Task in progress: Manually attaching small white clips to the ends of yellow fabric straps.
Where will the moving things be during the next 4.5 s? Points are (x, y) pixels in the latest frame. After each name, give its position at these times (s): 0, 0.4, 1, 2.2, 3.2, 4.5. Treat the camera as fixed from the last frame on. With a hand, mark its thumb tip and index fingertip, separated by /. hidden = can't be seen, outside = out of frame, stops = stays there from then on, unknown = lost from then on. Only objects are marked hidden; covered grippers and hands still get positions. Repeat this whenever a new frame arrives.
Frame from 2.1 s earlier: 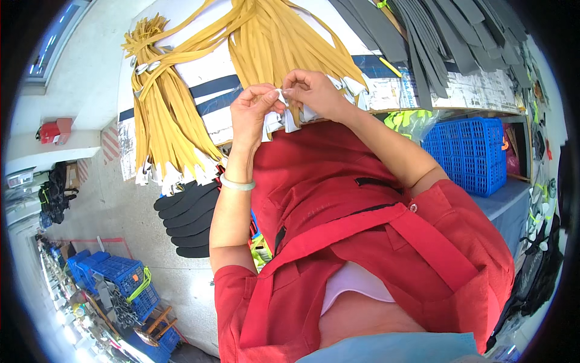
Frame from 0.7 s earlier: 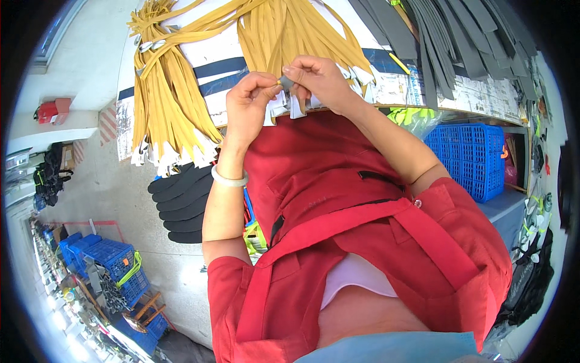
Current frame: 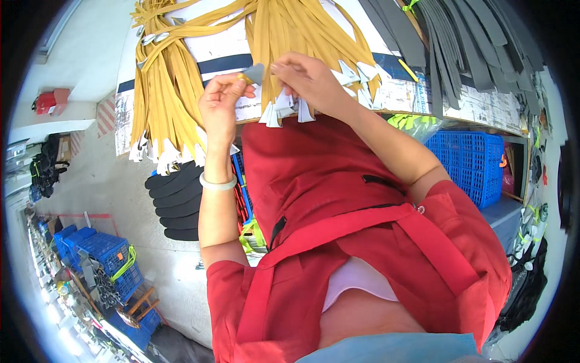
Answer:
yellow fabric strap with white-grey tip: (255, 74) (147, 72) hidden hidden hidden hidden
yellow fabric strap with white-grey tip: hidden hidden (331, 82) (309, 70) (282, 65) (179, 66)
left hand: (240, 81)/(240, 78) (143, 95)/(132, 94) (332, 89)/(337, 75) (303, 74)/(302, 64) (271, 73)/(272, 69) (316, 83)/(315, 69)
right hand: (275, 71)/(277, 80) (321, 69)/(318, 74) (338, 87)/(341, 82) (313, 74)/(314, 67) (295, 51)/(293, 64) (333, 70)/(325, 72)

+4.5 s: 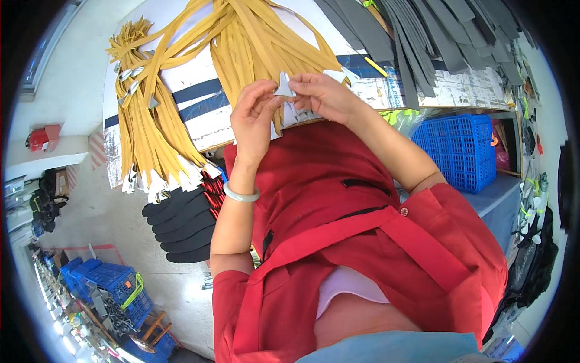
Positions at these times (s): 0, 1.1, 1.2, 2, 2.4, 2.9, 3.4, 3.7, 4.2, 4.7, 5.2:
yellow fabric strap with white-grey tip: (284, 85) (247, 83) (246, 83) (249, 83) (248, 85) (253, 88) (231, 93) (216, 87) hidden hidden hidden
yellow fabric strap with white-grey tip: hidden hidden hidden hidden hidden hidden hidden hidden hidden (247, 115) (239, 104)
left hand: (278, 98)/(275, 85) (247, 90)/(232, 78) (245, 89)/(229, 79) (246, 89)/(244, 81) (244, 90)/(241, 89) (249, 93)/(249, 91) (211, 105)/(213, 104) (196, 98)/(203, 98) (248, 122)/(246, 117) (246, 119)/(244, 118) (239, 112)/(234, 104)
right hand: (294, 82)/(287, 85) (254, 83)/(258, 81) (253, 83)/(257, 81) (259, 81)/(255, 79) (257, 87)/(254, 85) (257, 86)/(260, 91) (273, 78)/(274, 89) (255, 86)/(254, 95) (279, 93)/(279, 92) (256, 114)/(253, 110) (242, 103)/(246, 104)

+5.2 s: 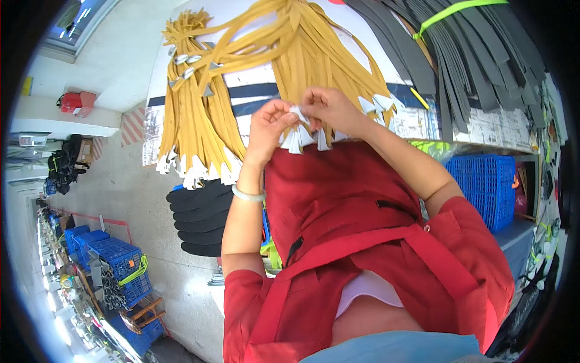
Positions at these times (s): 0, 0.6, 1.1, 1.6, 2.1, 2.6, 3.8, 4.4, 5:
yellow fabric strap with white-grey tip: (297, 112) (293, 107) (295, 107) (189, 74) hidden hidden hidden hidden hidden
yellow fabric strap with white-grey tip: hidden hidden hidden hidden (306, 132) (287, 117) (290, 113) (277, 107) (267, 103)
left hand: (296, 119)/(293, 111) (291, 113)/(289, 109) (286, 114)/(286, 104) (184, 108)/(183, 104) (299, 139)/(301, 133) (284, 122)/(282, 115) (285, 122)/(283, 118) (272, 142)/(271, 139) (301, 152)/(302, 147)
right hand: (301, 111)/(304, 112) (297, 113)/(298, 110) (300, 103)/(297, 105) (334, 86)/(334, 97) (310, 126)/(310, 124) (298, 118)/(299, 113) (299, 106)/(296, 108) (261, 118)/(238, 80) (272, 86)/(260, 82)

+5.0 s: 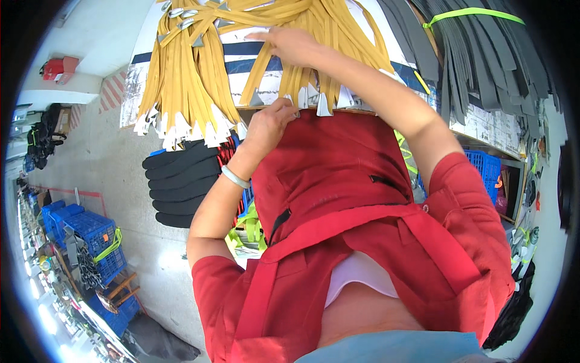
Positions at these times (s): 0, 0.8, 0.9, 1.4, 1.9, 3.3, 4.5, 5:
yellow fabric strap with white-grey tip: (288, 99) (270, 85) (272, 87) (278, 86) (271, 73) hidden hidden hidden
yellow fabric strap with white-grey tip: hidden hidden hidden hidden hidden (277, 105) (266, 70) (275, 87)
left hand: (293, 118)/(294, 112) (268, 89)/(269, 83) (271, 91)/(273, 85) (273, 88)/(274, 83) (272, 78)/(267, 78) (275, 112)/(273, 101) (272, 77)/(267, 74) (270, 90)/(269, 89)
right hand: (269, 46)/(257, 40) (277, 80)/(272, 76) (279, 85)/(274, 79) (282, 97)/(284, 89) (276, 76)/(281, 71) (282, 102)/(282, 97) (273, 71)/(276, 65) (277, 80)/(277, 83)

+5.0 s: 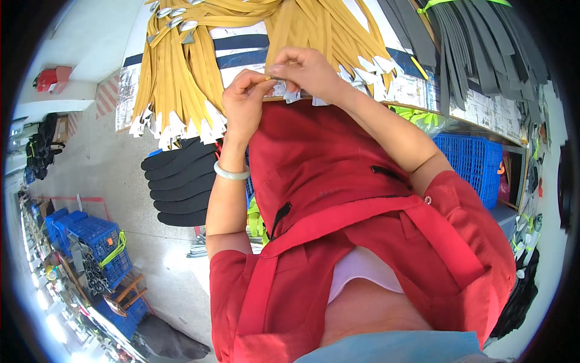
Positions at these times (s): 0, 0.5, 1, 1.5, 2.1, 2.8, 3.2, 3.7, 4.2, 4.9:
yellow fabric strap with white-grey tip: hidden (290, 94) (287, 72) (282, 60) (281, 60) hidden hidden hidden hidden hidden
yellow fabric strap with white-grey tip: hidden hidden hidden (290, 91) (290, 91) (281, 86) (273, 76) (267, 62) (276, 60) (206, 51)
left hand: (268, 82)/(266, 80) (240, 77)/(240, 70) (282, 79)/(282, 69) (280, 63)/(273, 58) (275, 67)/(275, 63) (288, 100)/(293, 92) (270, 84)/(268, 78) (265, 70)/(264, 59) (270, 70)/(270, 56) (192, 64)/(194, 62)
right hand: (274, 70)/(275, 74) (293, 91)/(292, 88) (292, 74)/(290, 67) (282, 58)/(287, 56) (288, 56)/(286, 57) (306, 76)/(304, 76) (282, 77)/(276, 70) (273, 65)/(276, 65) (285, 61)/(282, 56) (304, 52)/(306, 63)

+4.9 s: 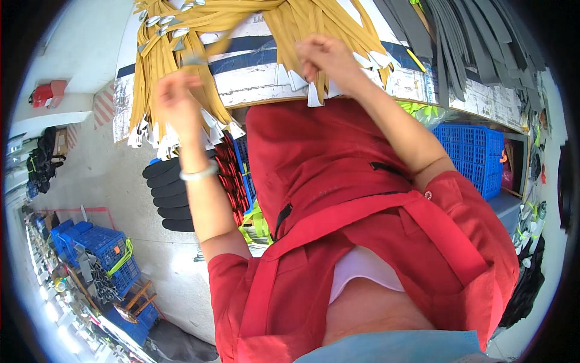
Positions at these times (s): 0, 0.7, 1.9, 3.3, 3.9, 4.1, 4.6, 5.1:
yellow fabric strap with white-grey tip: hidden (282, 71) (264, 51) hidden hidden hidden hidden hidden
yellow fabric strap with white-grey tip: hidden hidden hidden (285, 76) (266, 60) (271, 54) (268, 47) (271, 53)
left hand: (183, 73)/(185, 71) (286, 87)/(287, 80) (260, 56)/(261, 49) (273, 87)/(281, 80) (261, 56)/(261, 54) (266, 60)/(266, 51) (265, 57)/(266, 52) (263, 62)/(262, 57)
right hand: (295, 52)/(298, 63) (304, 63)/(307, 67) (269, 56)/(271, 51) (284, 68)/(285, 67) (272, 62)/(269, 55) (275, 58)/(275, 54) (269, 58)/(275, 50) (280, 44)/(278, 49)

